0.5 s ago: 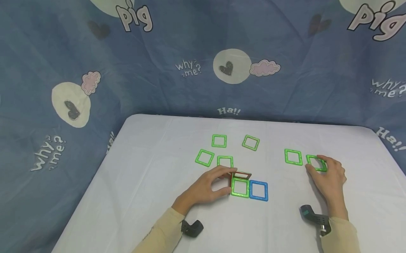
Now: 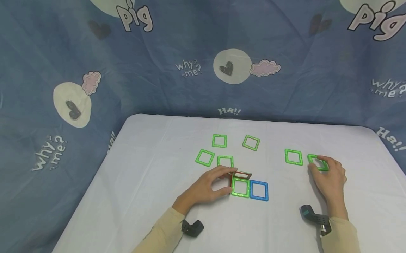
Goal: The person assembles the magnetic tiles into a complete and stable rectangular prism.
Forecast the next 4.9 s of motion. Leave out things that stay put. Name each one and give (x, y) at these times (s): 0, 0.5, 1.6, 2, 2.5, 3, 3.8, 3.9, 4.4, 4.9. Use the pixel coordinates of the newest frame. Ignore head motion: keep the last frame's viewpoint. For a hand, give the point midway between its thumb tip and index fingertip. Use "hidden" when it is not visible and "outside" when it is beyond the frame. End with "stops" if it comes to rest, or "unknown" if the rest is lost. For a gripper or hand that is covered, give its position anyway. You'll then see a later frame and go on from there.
green square magnetic tile: (318, 162) (320, 161) (329, 160) (327, 159) (322, 158) (317, 158) (304, 160) (300, 160) (288, 164) (278, 166)
right hand: (309, 161) (312, 160) (331, 158) (331, 158) (326, 157) (321, 157) (306, 157) (303, 158) (290, 160) (280, 162)

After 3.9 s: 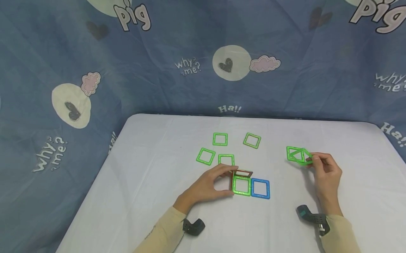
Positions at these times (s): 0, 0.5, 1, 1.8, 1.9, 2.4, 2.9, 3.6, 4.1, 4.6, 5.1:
green square magnetic tile: (301, 157) (289, 161) (279, 164) (275, 164) (274, 164) (270, 166) (268, 168) (266, 170) stops
right hand: (305, 155) (292, 157) (282, 160) (276, 161) (275, 162) (270, 163) (267, 164) (265, 166) (264, 168) stops

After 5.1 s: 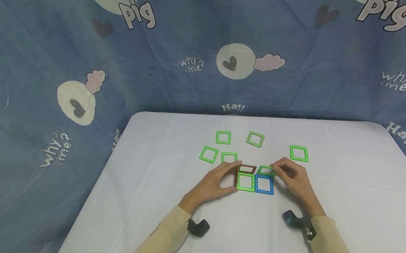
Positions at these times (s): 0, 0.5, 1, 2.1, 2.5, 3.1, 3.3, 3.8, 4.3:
right hand: (266, 168) (265, 168) (265, 168) (262, 168) (262, 168) (263, 168) (262, 168) (267, 164) (280, 159)

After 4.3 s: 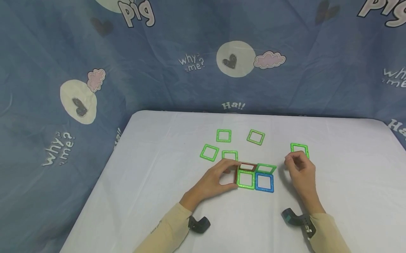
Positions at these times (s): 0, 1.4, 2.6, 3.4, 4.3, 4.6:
green square magnetic tile: (299, 150) (299, 151) (291, 160) (293, 162) (291, 166) (290, 167)
right hand: (281, 156) (290, 154) (281, 154) (282, 152) (282, 155) (281, 155)

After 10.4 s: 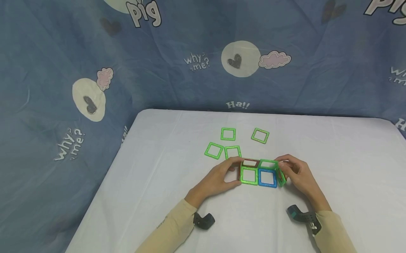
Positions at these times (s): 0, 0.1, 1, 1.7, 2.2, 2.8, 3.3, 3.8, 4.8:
left hand: (236, 171) (236, 171) (236, 170) (236, 171) (236, 172) (236, 172) (236, 171) (237, 170) (223, 153)

